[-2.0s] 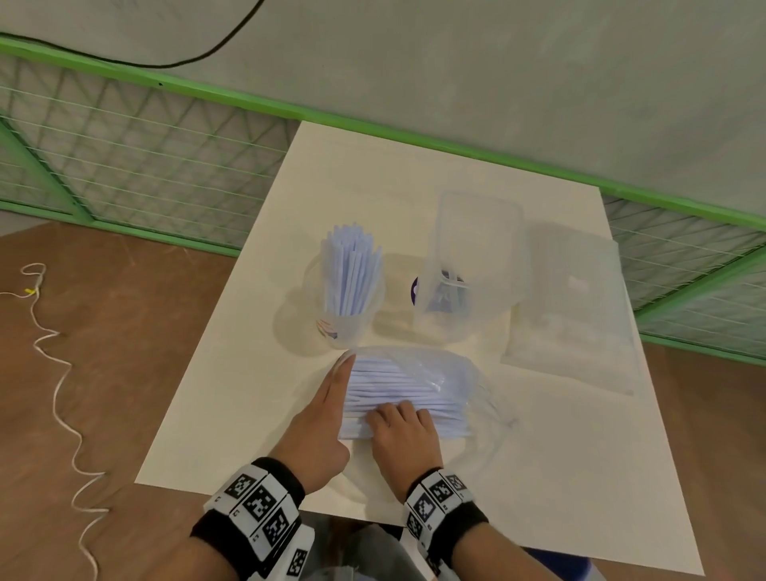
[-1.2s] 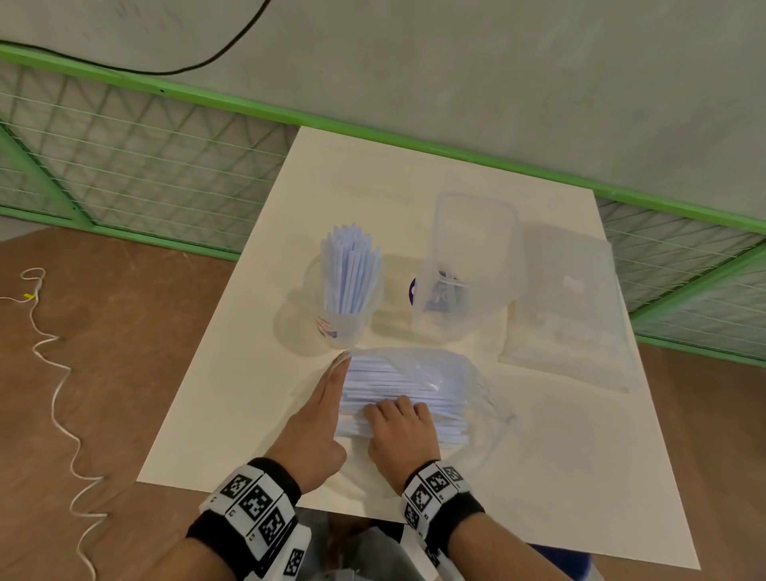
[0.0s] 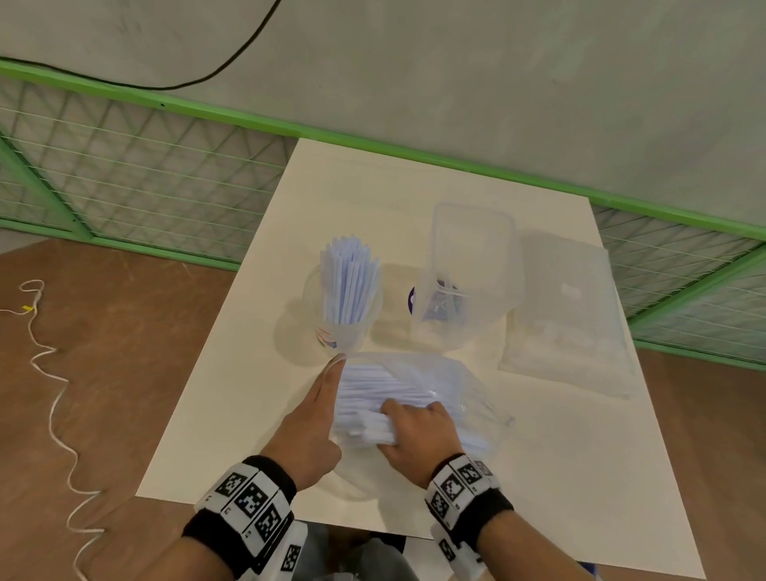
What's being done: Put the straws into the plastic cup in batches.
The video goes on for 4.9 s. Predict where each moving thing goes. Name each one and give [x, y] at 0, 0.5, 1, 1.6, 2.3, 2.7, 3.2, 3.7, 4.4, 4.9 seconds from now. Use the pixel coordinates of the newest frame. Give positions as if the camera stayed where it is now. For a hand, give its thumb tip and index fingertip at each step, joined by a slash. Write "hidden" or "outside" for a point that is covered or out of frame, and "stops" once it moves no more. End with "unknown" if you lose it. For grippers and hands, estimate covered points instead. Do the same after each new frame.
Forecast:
bunch of pale blue wrapped straws: [416, 435] [425, 405] [448, 421] [466, 347] hidden hidden hidden hidden hidden hidden
left hand: [333, 443]/[343, 354] [338, 441]/[344, 350] [335, 439]/[345, 351] [332, 438]/[344, 350] [318, 443]/[333, 354] [320, 442]/[333, 353] [323, 444]/[332, 354] [342, 444]/[349, 354] [336, 445]/[341, 357] [334, 449]/[340, 358]
right hand: [376, 434]/[382, 413] [392, 389]/[399, 408] [420, 417]/[445, 439] [442, 336]/[449, 335] [331, 239]/[374, 174] [322, 269]/[333, 218] [330, 275]/[318, 253] [399, 484]/[384, 443] [397, 476]/[385, 447] [390, 456]/[382, 435]

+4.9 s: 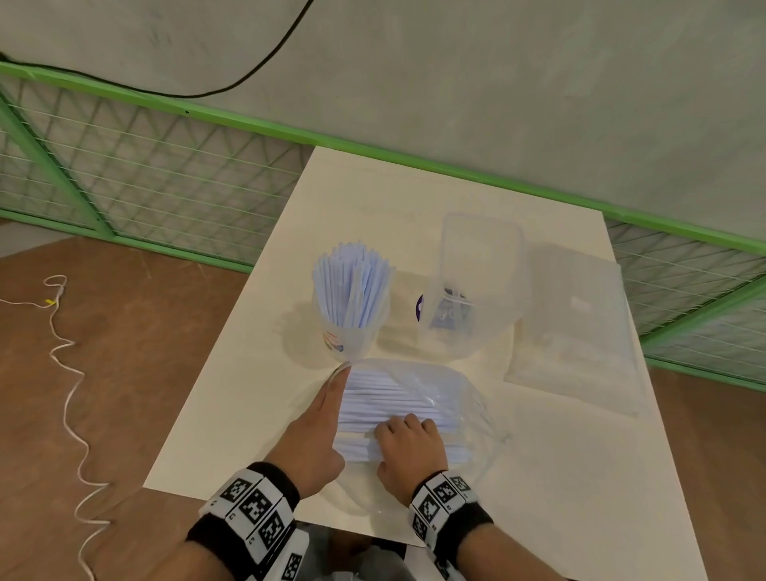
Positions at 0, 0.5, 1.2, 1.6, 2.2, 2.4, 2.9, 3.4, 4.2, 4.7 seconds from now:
bunch of pale blue wrapped straws: [401, 450] [413, 437] [434, 434] [447, 326] [360, 278] hidden hidden hidden hidden hidden
left hand: [337, 451]/[346, 361] [329, 451]/[345, 359] [332, 446]/[344, 355] [328, 444]/[343, 356] [324, 447]/[343, 359] [324, 447]/[344, 358] [324, 446]/[342, 359] [322, 447]/[341, 358] [343, 449]/[356, 358] [350, 446]/[361, 358]
right hand: [392, 461]/[385, 441] [387, 435]/[390, 429] [404, 430]/[414, 441] [417, 323]/[421, 327] [330, 276]/[350, 208] [346, 249]/[371, 193] [314, 300]/[336, 245] [334, 268]/[321, 239] [394, 464]/[372, 425] [400, 466]/[390, 442]

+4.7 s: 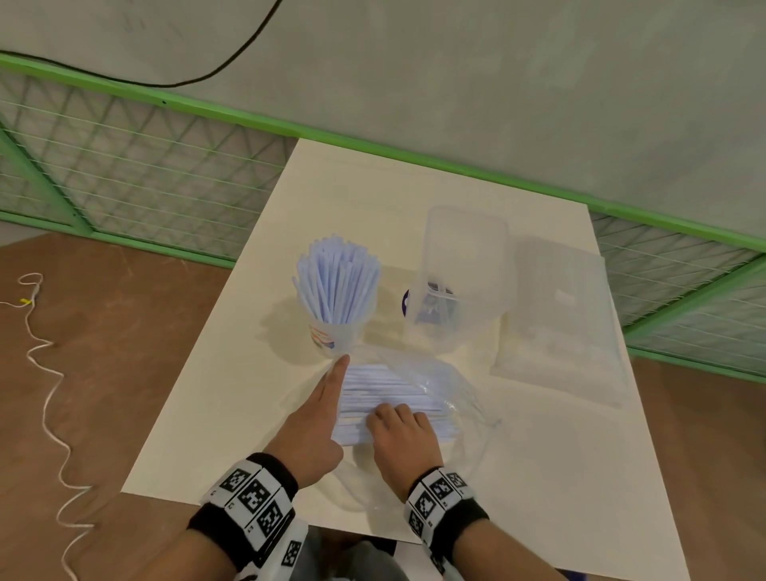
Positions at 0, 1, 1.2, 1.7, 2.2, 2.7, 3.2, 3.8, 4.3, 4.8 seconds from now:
bunch of pale blue wrapped straws: hidden [391, 434] [391, 434] [391, 430] [392, 432] [399, 430] [425, 413] [429, 309] [351, 273] hidden
left hand: [334, 445]/[345, 355] [328, 440]/[339, 351] [329, 439]/[338, 351] [325, 439]/[338, 350] [324, 437]/[337, 348] [317, 434]/[330, 345] [320, 435]/[330, 345] [319, 436]/[329, 346] [314, 437]/[327, 348] [311, 440]/[327, 347]
right hand: [387, 462]/[377, 439] [376, 456]/[369, 430] [376, 440]/[371, 423] [374, 436]/[367, 411] [379, 447]/[373, 428] [376, 430]/[381, 414] [387, 393]/[402, 404] [397, 303]/[403, 305] [327, 262]/[355, 211] [336, 272]/[357, 223]

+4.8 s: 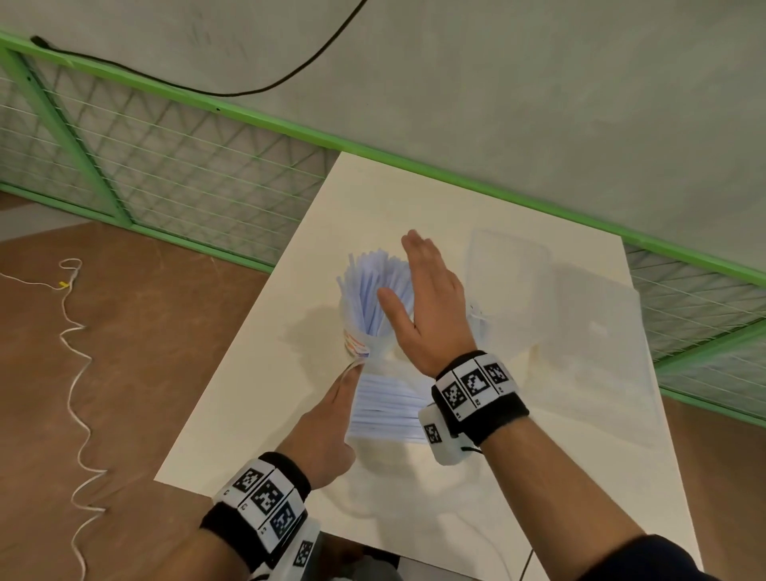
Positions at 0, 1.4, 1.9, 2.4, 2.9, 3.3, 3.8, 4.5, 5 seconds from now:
bunch of pale blue wrapped straws: hidden hidden hidden [415, 443] [427, 442] [454, 434] [463, 415] [414, 260] hidden
left hand: [343, 448]/[364, 358] [359, 451]/[377, 363] [354, 455]/[373, 365] [354, 452]/[372, 364] [349, 449]/[368, 359] [354, 444]/[369, 356] [353, 445]/[369, 356] [343, 452]/[364, 363] [343, 448]/[363, 360]
right hand: [386, 286]/[408, 241] [408, 468]/[396, 434] [406, 466]/[396, 446] [400, 468]/[395, 444] [404, 438]/[411, 423] [417, 426]/[428, 434] [445, 398]/[451, 413] [395, 254]/[407, 253] [407, 244]/[445, 194]

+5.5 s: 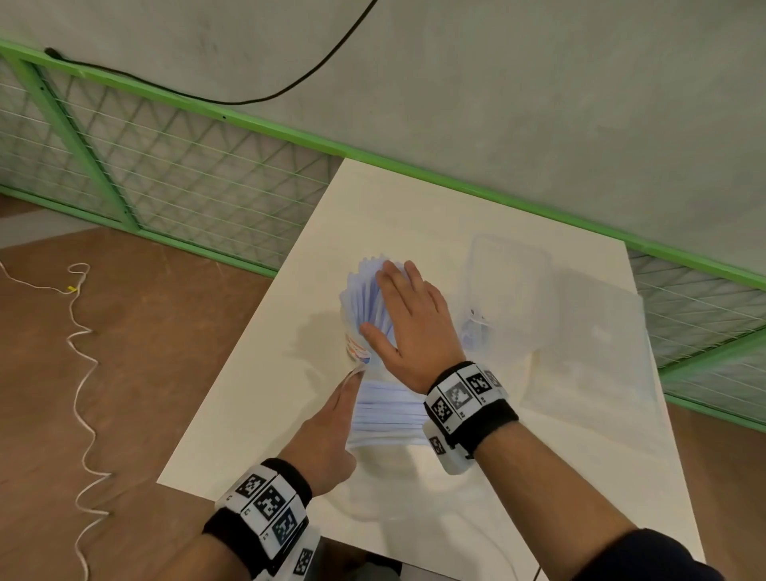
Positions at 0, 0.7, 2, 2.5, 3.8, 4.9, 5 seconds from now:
bunch of pale blue wrapped straws: hidden hidden hidden [418, 449] [446, 434] [417, 267] [408, 277]
left hand: [344, 451]/[361, 364] [340, 454]/[359, 365] [353, 459]/[376, 371] [351, 460]/[372, 371] [349, 453]/[366, 366] stops
right hand: [369, 319]/[384, 271] [357, 312]/[334, 290] [400, 466]/[395, 449] [397, 447]/[390, 424] [415, 425]/[424, 429] [401, 261]/[403, 265] [387, 275]/[394, 272]

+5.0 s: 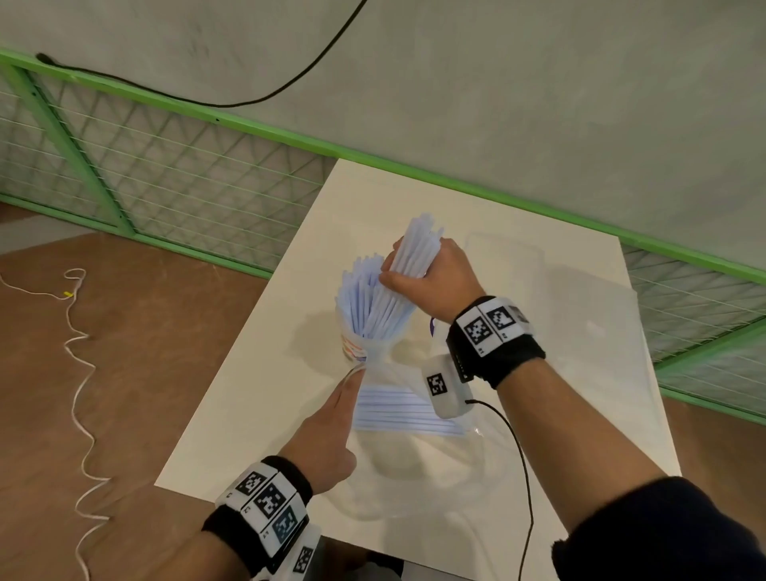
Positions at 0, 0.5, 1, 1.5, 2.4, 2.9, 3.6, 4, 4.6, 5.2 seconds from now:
bunch of pale blue wrapped straws: hidden hidden hidden hidden hidden [408, 434] [412, 436] [454, 418] [437, 440] [443, 257]
right hand: [380, 274]/[387, 271] [384, 288]/[402, 241] [355, 317]/[362, 272] [375, 313]/[352, 296] [396, 456]/[388, 427] [396, 436]/[388, 419] [383, 439]/[386, 421] [419, 400]/[420, 414] [420, 436]/[425, 448] [424, 248]/[429, 255]

